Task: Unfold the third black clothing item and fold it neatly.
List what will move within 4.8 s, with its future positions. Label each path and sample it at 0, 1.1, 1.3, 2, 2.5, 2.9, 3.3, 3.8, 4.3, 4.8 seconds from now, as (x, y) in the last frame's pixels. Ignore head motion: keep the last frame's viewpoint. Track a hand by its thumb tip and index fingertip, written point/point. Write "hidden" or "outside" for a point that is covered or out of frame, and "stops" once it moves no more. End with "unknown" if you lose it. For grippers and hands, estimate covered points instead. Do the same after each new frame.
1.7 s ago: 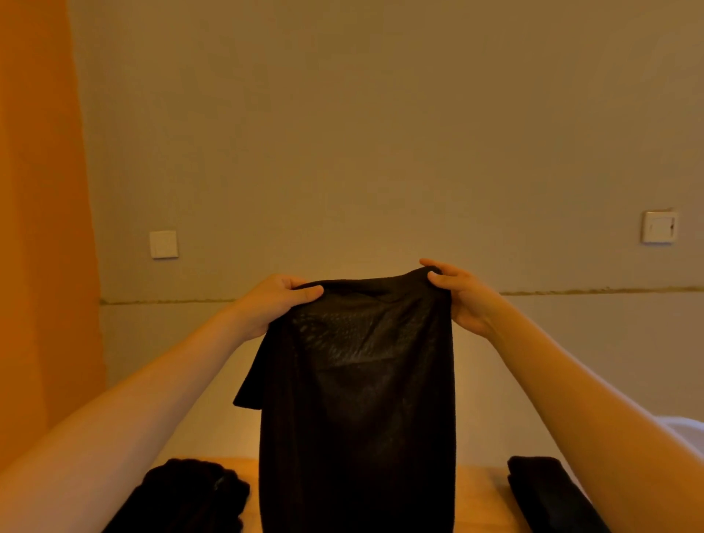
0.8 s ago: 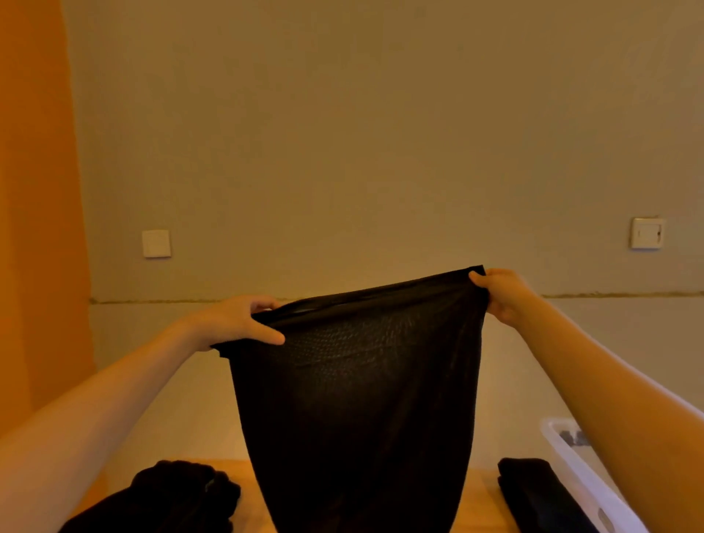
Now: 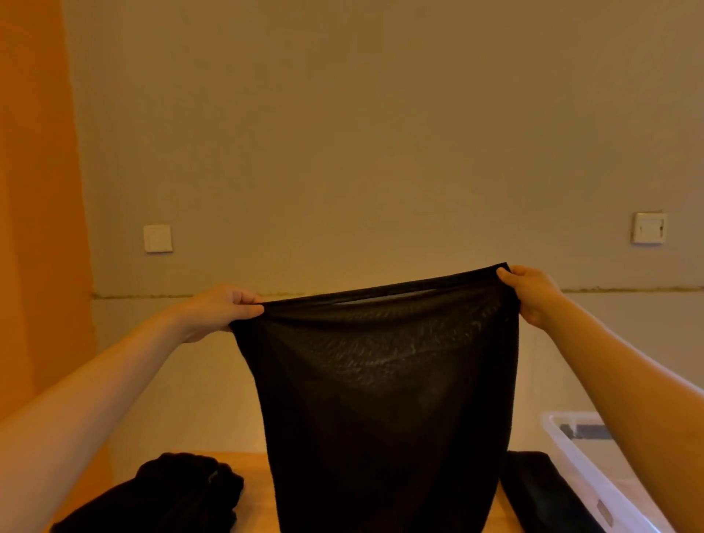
black sleeveless shirt: (383, 404) (378, 393) (384, 347) (397, 377) (391, 377) (401, 385) (385, 392) (383, 331) (390, 348) outside
left hand: (264, 309)/(272, 320) (241, 284)/(241, 289) (242, 191)/(242, 208) (242, 204)/(252, 212) (256, 211)/(275, 222) (252, 241)/(253, 249) (243, 268)/(239, 285) (274, 225)/(279, 234) (246, 281)/(257, 290) (206, 520)/(225, 522)
right hand: (495, 268)/(486, 272) (509, 256)/(507, 258) (533, 207)/(533, 206) (548, 211)/(557, 213) (558, 232)/(569, 233) (563, 231)/(574, 237) (518, 262)/(522, 266) (494, 224)/(494, 223) (549, 277)/(545, 282) outside

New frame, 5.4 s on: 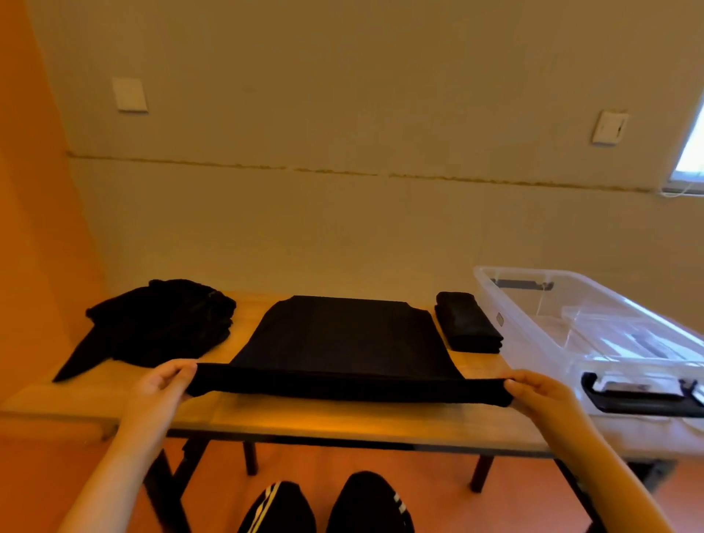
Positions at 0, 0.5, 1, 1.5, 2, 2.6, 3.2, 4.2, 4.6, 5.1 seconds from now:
black sleeveless shirt: (348, 354) (343, 377) (347, 367) (357, 394) (359, 378) (343, 331) (343, 331) (343, 331) (342, 336) (336, 335)
left hand: (193, 364)/(206, 361) (150, 390)/(167, 389) (148, 333)/(167, 335) (144, 364)/(162, 367) (203, 295)/(217, 299) (272, 263)/(264, 258) (302, 324)/(292, 308) (315, 337)/(310, 314) (268, 363)/(257, 339) (246, 384)/(243, 357)
right hand: (514, 392)/(491, 380) (563, 437)/(518, 405) (568, 395)/(525, 364) (630, 440)/(571, 392) (536, 321)/(507, 313) (425, 267)/(432, 263) (393, 320)/(403, 314) (366, 324)/(376, 308) (425, 360)/(434, 342) (441, 384)/(436, 361)

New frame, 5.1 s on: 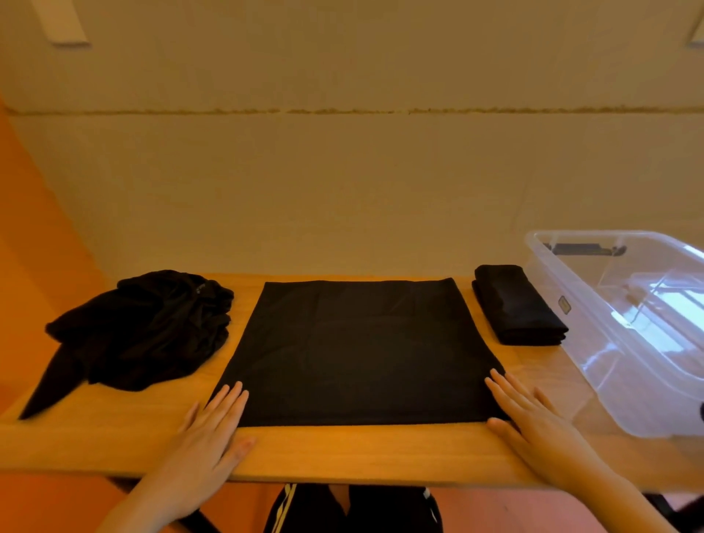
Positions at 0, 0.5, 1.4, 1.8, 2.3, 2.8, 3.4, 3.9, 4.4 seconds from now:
black sleeveless shirt: (360, 354) (358, 371) (371, 408) (366, 336) (360, 344) (371, 314) (357, 370) (356, 353) (350, 334)
left hand: (246, 438)/(244, 377) (241, 474)/(243, 398) (203, 449)/(222, 440) (142, 241)/(169, 248) (104, 170)/(129, 189) outside/(29, 110) (245, 267)/(245, 279) (282, 267)/(274, 256) (301, 398)/(306, 356)
right hand: (507, 424)/(487, 369) (515, 478)/(480, 397) (529, 529)/(511, 491) (583, 257)/(559, 254) (614, 182)/(599, 178) outside (458, 259)/(456, 264) (429, 261)/(429, 251) (446, 392)/(418, 346)

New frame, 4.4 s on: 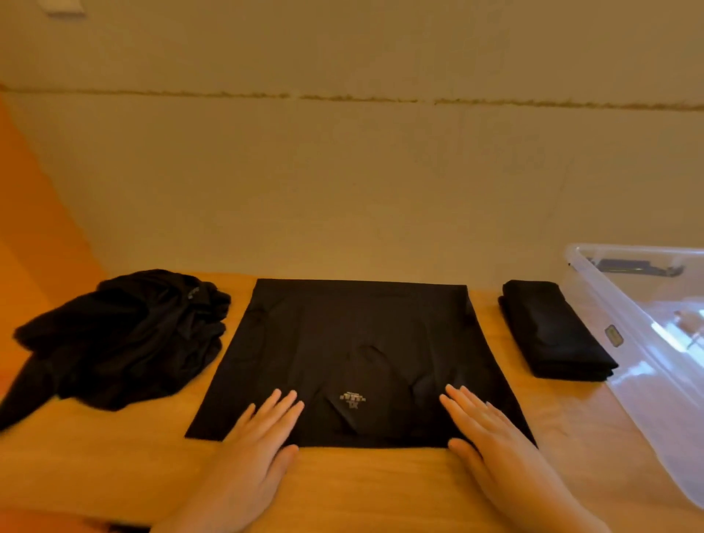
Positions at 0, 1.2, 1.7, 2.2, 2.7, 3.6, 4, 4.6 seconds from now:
black sleeveless shirt: (361, 366) (375, 460) (383, 460) (382, 401) (378, 383) (369, 372) (366, 367) (357, 367)
left hand: (297, 451)/(307, 383) outside/(281, 527) (248, 466)/(262, 486) (277, 357)/(292, 355) (268, 329)/(268, 336) (251, 323)/(252, 330) (250, 321)/(249, 327) (306, 345)/(285, 315)
right hand: (481, 456)/(440, 380) outside (522, 476)/(511, 485) (497, 353)/(496, 364) (478, 334)/(476, 335) (487, 319)/(476, 311) (483, 320)/(474, 315) (451, 326)/(448, 307)

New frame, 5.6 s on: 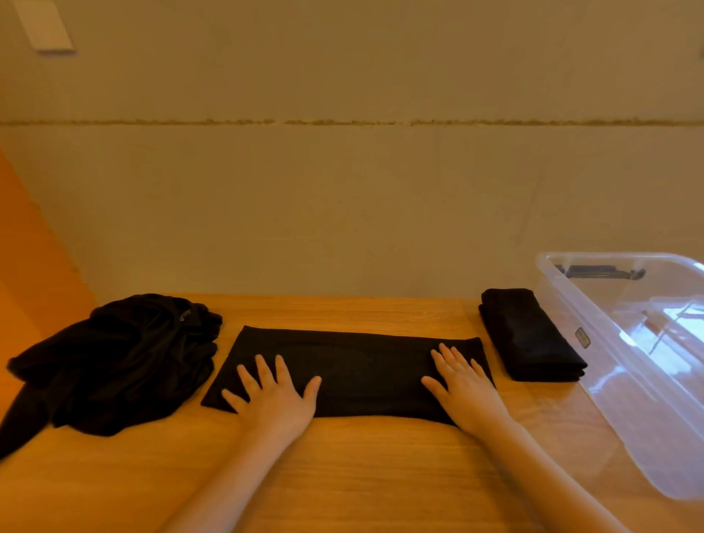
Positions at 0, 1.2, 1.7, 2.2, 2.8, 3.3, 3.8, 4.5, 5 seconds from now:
black sleeveless shirt: (356, 374) (362, 379) (368, 395) (363, 443) (363, 451) (370, 468) (382, 480) (357, 375) (357, 375)
left hand: (315, 374)/(274, 350) (410, 417)/(396, 369) (453, 531)/(437, 437) outside outside outside/(362, 524) (319, 464)/(340, 459) (315, 307)/(318, 295) (317, 313)/(318, 300)
right hand: (424, 375)/(432, 342) (476, 458)/(447, 401) (500, 490)/(459, 414) outside outside outside/(446, 513) (449, 430)/(443, 442) (377, 301)/(370, 301) (368, 312)/(367, 309)

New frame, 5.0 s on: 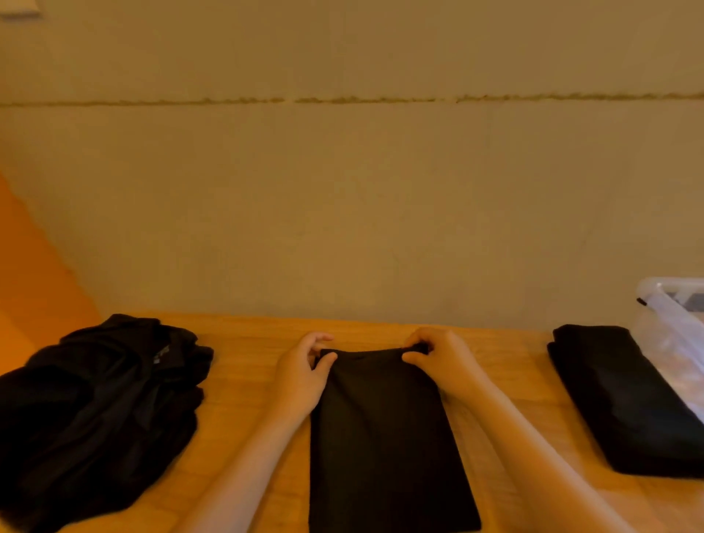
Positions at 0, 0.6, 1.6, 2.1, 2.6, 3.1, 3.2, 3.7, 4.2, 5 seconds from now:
black sleeveless shirt: (386, 442) (383, 430) (378, 430) (374, 444) (361, 478) (361, 481) (360, 475) (374, 527) outside (362, 474)
left hand: (334, 351)/(335, 334) (321, 347)/(317, 333) (347, 422)/(310, 373) (327, 497)/(308, 461) (304, 531)/(286, 482) outside/(346, 476) outside/(344, 479) outside (328, 510)/(333, 508) (298, 442)/(294, 485)
right hand: (400, 352)/(399, 347) (401, 334)/(403, 336) (383, 407)/(399, 354) (451, 476)/(446, 437) outside/(382, 485) outside/(398, 496) outside outside outside (404, 415)/(411, 414)

